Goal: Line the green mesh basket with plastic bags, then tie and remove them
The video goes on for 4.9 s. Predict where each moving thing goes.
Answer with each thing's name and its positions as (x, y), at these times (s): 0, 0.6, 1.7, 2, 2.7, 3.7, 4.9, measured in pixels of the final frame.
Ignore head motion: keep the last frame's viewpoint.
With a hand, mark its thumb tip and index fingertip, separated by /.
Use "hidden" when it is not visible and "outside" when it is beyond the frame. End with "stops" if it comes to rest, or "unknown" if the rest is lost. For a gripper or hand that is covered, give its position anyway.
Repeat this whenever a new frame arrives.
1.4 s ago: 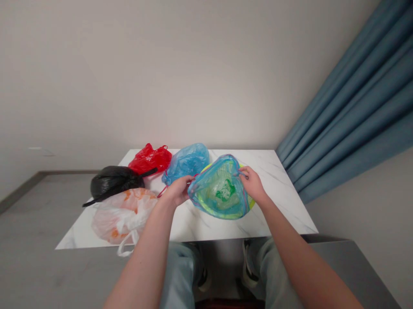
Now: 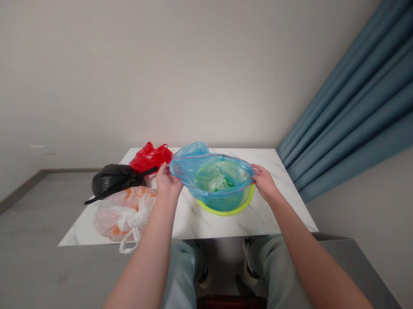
left hand: (169, 160)/(170, 166) (164, 158)/(163, 161) (169, 165)/(169, 164) (183, 164)/(180, 156) (185, 167)/(185, 165) (173, 163)/(175, 171) (181, 159)/(183, 162)
right hand: (251, 175)/(250, 165) (256, 169)/(260, 170) (261, 162)/(263, 164) (268, 160)/(271, 162) unknown

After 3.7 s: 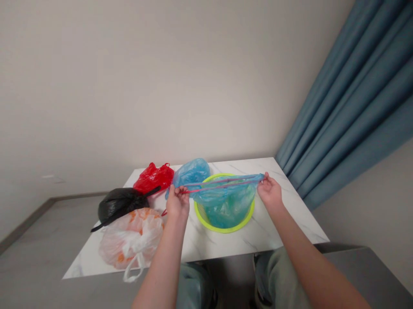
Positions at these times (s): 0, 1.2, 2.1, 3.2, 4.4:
blue drawstring plastic bag: (223, 198) (223, 198) (227, 206) (227, 210) (227, 211)
left hand: (174, 184)/(176, 192) (181, 180)/(183, 182) (211, 185)/(214, 177) (225, 190)/(227, 193) (224, 189)/(223, 192)
right hand: (265, 178)/(268, 174) (263, 176)/(265, 174) (244, 175)/(243, 180) (229, 183)/(225, 191) (231, 180)/(225, 185)

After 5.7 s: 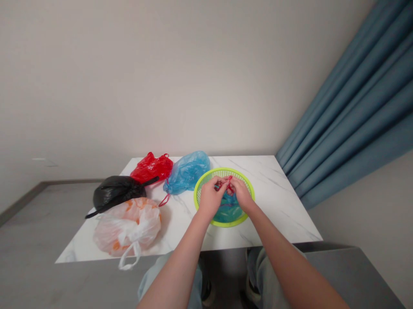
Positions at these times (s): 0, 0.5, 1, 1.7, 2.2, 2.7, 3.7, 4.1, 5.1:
blue drawstring plastic bag: (228, 207) (228, 207) (227, 207) (226, 207) (223, 203) (223, 204) (222, 198) (228, 208) (212, 100)
left hand: (228, 183)/(228, 186) (231, 185)/(231, 186) (230, 186)/(228, 188) (221, 184)/(224, 184) (222, 184)/(222, 188) (218, 183)/(219, 181) (196, 175)/(196, 173) (237, 184)/(235, 178) outside
right hand: (229, 178)/(223, 183) (230, 176)/(225, 185) (228, 178)/(225, 176) (228, 187)/(228, 184) (227, 185)/(221, 183) (226, 183)/(225, 188) (259, 176)/(259, 178) (232, 191)/(227, 189) (253, 182)/(250, 182)

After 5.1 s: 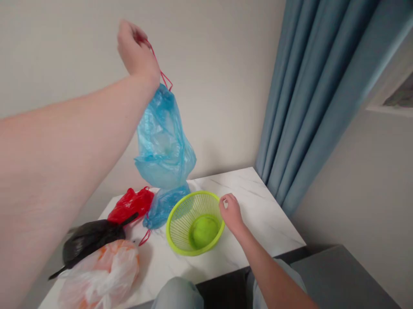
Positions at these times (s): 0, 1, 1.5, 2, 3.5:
blue drawstring plastic bag: (164, 142) (222, 176) (223, 180) stops
blue drawstring plastic bag: (165, 204) (165, 204) (172, 194) hidden (192, 217)
left hand: (149, 45)/(157, 44) (191, 159)/(192, 155) (169, 208)/(161, 197) unknown
right hand: (222, 202)/(221, 202) (216, 211)/(218, 204) (216, 210)/(218, 205) (218, 204)/(221, 196) (201, 220)/(201, 204)

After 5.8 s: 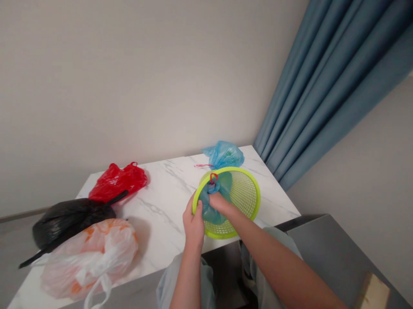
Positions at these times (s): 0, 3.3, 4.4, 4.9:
blue drawstring plastic bag: hidden (191, 227) (174, 235) (172, 236)
green mesh basket: (226, 203) (206, 186) stops
left hand: (201, 201)/(199, 193) (194, 240)/(203, 219) (167, 253)/(166, 261) (141, 249)/(152, 234)

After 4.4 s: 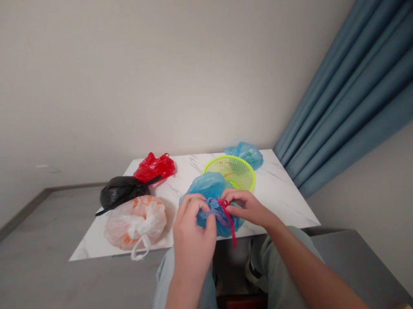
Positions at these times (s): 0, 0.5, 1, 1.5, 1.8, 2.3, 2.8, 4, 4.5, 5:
blue drawstring plastic bag: (212, 203) (210, 204) (214, 201) (228, 187) (233, 173) (233, 177) (231, 183) (226, 175) (226, 173) (229, 180)
green mesh basket: (230, 176) (230, 176) (230, 176) (230, 176) (230, 176) (230, 176) (230, 176) (230, 176) (230, 176) (231, 185)
left hand: (207, 214)/(208, 217) (187, 209)/(194, 201) (209, 207)/(209, 199) (190, 200)/(189, 192) (186, 174)/(202, 166) (207, 177)/(207, 168) (198, 171)/(202, 182) (210, 163)/(208, 167) (202, 160)/(202, 167) (209, 172)/(210, 177)
right hand: (228, 208)/(228, 207) (260, 181)/(251, 205) (235, 190)/(234, 190) (271, 166)/(267, 165) (283, 159)/(279, 152) (268, 169)/(270, 160) (261, 173)/(259, 175) (250, 156)/(248, 157) unknown

